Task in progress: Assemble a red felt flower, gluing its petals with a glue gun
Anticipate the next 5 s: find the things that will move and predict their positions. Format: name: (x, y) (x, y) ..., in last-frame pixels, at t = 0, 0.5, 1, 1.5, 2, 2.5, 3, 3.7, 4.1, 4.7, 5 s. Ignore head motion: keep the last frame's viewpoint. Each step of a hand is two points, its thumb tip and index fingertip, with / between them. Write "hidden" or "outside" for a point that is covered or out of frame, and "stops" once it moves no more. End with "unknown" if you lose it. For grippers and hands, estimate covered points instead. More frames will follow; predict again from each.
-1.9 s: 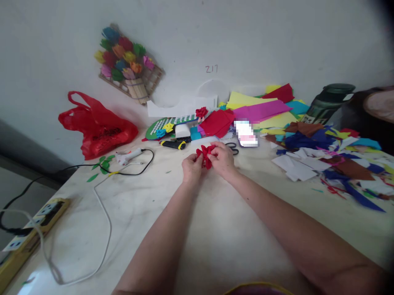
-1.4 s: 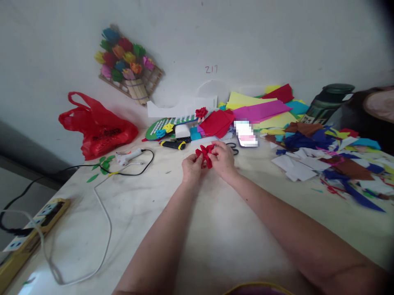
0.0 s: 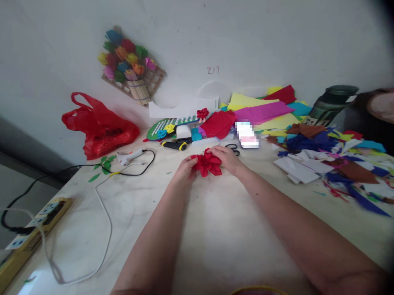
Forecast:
red felt flower: (207, 163) (210, 166) (187, 151) (196, 152) (215, 182) (217, 188) (219, 190) (222, 196) stops
thin wooden stick: hidden hidden (205, 163) (216, 154) (224, 154) (231, 164) (235, 175) (239, 183) (237, 182) (235, 183) (232, 182)
left hand: (202, 158)/(201, 158) (209, 159)/(205, 161) (183, 154)/(180, 152) (190, 151)/(185, 153) (210, 178)/(206, 172) (211, 189)/(202, 169) (213, 190)/(211, 181) (215, 196)/(219, 188) (216, 190)/(219, 189) (229, 194)/(221, 189) (225, 192)/(218, 189)
right hand: (211, 150)/(207, 154) (210, 149)/(204, 155) (216, 164)/(214, 162) (216, 155)/(214, 158) (225, 160)/(226, 162) (234, 173)/(230, 174) (230, 184)/(222, 172) (231, 190)/(228, 184) (229, 189)/(234, 189) (227, 183)/(230, 189) (227, 183)/(220, 182)

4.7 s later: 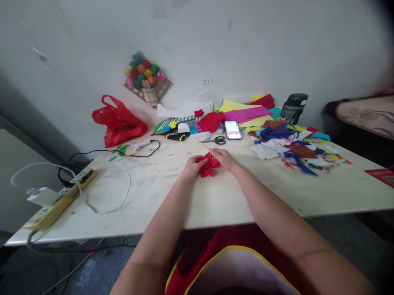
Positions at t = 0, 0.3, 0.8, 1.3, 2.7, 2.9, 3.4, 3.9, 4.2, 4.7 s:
right hand: (209, 152)/(212, 159) (208, 152)/(206, 155) (208, 155)/(203, 153) (209, 158)/(203, 155) (209, 159)/(201, 156) (209, 159)/(201, 156) (209, 158)/(201, 155) (206, 158)/(201, 157) stops

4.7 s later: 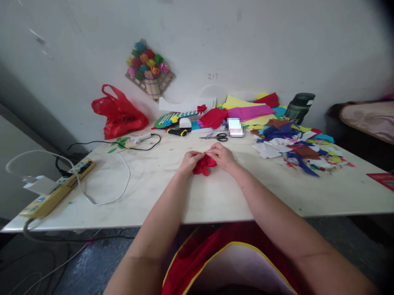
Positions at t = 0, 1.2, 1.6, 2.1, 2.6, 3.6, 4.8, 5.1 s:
red felt flower: (204, 164) (205, 162) (202, 151) (202, 151) (205, 151) (203, 156) stops
thin wooden stick: (212, 153) (218, 151) (238, 163) stops
left hand: (206, 154)/(206, 158) (207, 153)/(205, 157) (202, 152)/(199, 147) (204, 151)/(198, 149) (205, 152)/(202, 146) (207, 149)/(205, 151) (204, 150)/(203, 156) (204, 151)/(204, 156)
right hand: (207, 153)/(204, 154) (212, 146)/(207, 147) (216, 153)/(214, 156) (209, 148)/(211, 152) (210, 150)/(210, 153) (209, 153)/(207, 154) (209, 156)/(206, 154) (209, 156)/(206, 157)

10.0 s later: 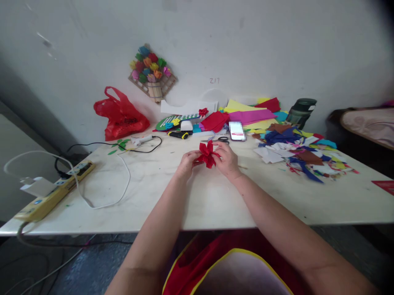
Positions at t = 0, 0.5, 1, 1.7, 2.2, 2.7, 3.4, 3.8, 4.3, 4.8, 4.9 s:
red felt flower: (207, 154) (206, 156) (205, 158) (205, 158) (202, 161) (200, 162) (203, 156) (206, 157) (207, 160) stops
right hand: (214, 153)/(213, 157) (212, 155)/(211, 158) (211, 157)/(209, 160) (211, 157)/(208, 158) (208, 158)/(204, 161) (204, 161)/(200, 165) (213, 156)/(211, 150) (213, 156)/(212, 154) (213, 157)/(211, 159) (211, 158)/(207, 162) (211, 158)/(207, 162)

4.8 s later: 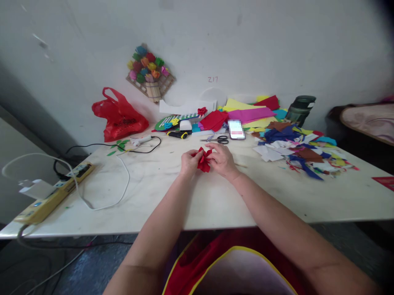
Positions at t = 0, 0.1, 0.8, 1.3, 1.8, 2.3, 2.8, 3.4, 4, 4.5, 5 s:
red felt flower: (204, 160) (204, 160) (204, 162) (206, 161) (207, 165) (209, 166) (208, 163) (207, 166) (207, 167) stops
left hand: (205, 150)/(203, 155) (205, 150)/(203, 155) (206, 156)/(204, 157) (206, 155)/(203, 156) (209, 158)/(205, 159) (210, 160)/(207, 160) (208, 158)/(206, 159) (209, 160)/(206, 161) (206, 162)/(205, 163) stops
right hand: (211, 158)/(207, 161) (210, 158)/(207, 161) (210, 159)/(206, 160) (216, 152)/(210, 152) (210, 157)/(209, 158) (210, 156)/(211, 159) (214, 155)/(208, 153) (211, 159)/(209, 161) stops

